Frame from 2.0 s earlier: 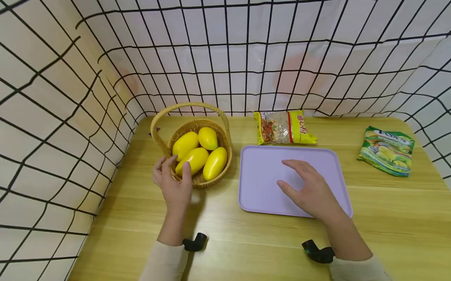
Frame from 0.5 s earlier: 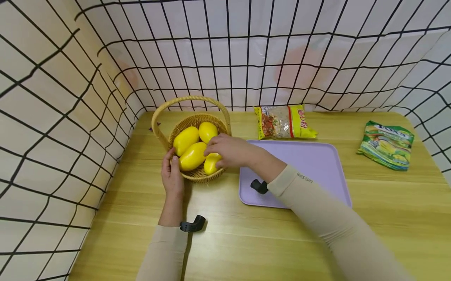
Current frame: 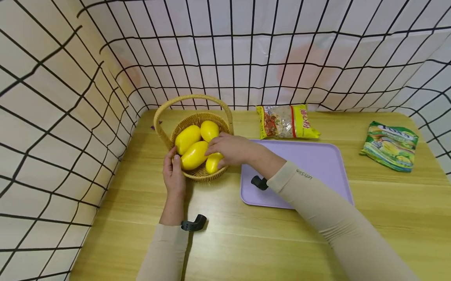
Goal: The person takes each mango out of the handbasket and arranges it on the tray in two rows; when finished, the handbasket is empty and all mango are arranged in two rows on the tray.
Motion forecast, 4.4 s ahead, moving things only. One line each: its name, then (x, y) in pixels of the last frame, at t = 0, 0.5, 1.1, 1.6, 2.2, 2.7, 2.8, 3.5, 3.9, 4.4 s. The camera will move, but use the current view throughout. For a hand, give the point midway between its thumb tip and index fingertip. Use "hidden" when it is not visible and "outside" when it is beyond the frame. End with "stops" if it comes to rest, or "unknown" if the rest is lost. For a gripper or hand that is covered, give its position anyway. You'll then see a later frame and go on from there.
yellow mango: (214, 161) (214, 161) (212, 163) (213, 155) (260, 172) (272, 164) (270, 161) (257, 150) (254, 153) (253, 154)
right hand: (214, 161) (214, 161) (214, 162) (216, 154) (258, 174) (274, 155) (273, 152) (262, 137) (258, 142) (258, 142)

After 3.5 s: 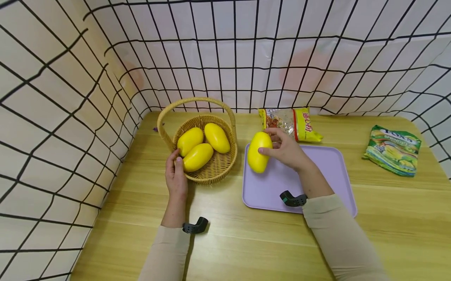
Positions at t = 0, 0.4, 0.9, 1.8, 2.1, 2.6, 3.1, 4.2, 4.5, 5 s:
right hand: (264, 140) (260, 144) (260, 145) (262, 143) (261, 144) (261, 142) (262, 137) (196, 163) stops

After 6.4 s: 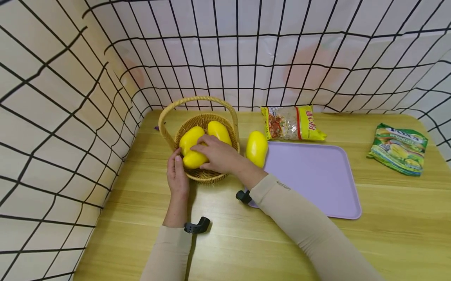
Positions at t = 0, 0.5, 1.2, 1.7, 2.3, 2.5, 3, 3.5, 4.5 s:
yellow mango: (197, 156) (198, 152) (235, 174) (268, 176) (299, 154) (305, 151) (306, 156) (305, 155) (309, 154)
right hand: (199, 158) (202, 153) (240, 177) (277, 180) (302, 149) (307, 146) (307, 142) (309, 144) (314, 142)

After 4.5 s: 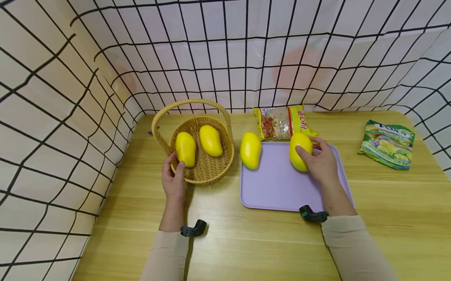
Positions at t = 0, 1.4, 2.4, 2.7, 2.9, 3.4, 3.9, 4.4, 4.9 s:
right hand: (306, 141) (308, 142) (310, 142) (311, 142) (311, 142) (312, 139) (271, 156) (217, 163) (190, 144)

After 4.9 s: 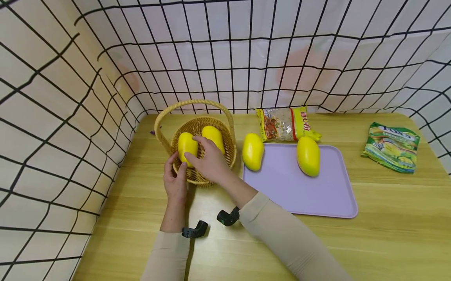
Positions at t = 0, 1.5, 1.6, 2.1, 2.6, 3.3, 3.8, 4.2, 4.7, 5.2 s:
yellow mango: (187, 148) (188, 143) (188, 143) (189, 144) (189, 142) (194, 142) (228, 171) (254, 180) (252, 188) (253, 188)
right hand: (193, 145) (189, 140) (189, 140) (190, 141) (190, 139) (196, 140) (224, 171) (253, 167) (253, 171) (254, 172)

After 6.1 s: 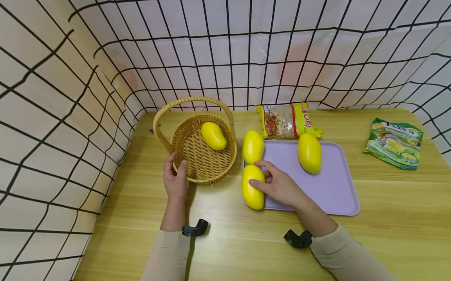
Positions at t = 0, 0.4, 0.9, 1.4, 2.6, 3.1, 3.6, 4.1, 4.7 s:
yellow mango: (214, 136) (214, 136) (214, 136) (214, 136) (210, 134) (206, 132) (202, 132) stops
right hand: (254, 171) (255, 171) (255, 171) (258, 167) (202, 137) (204, 129) stops

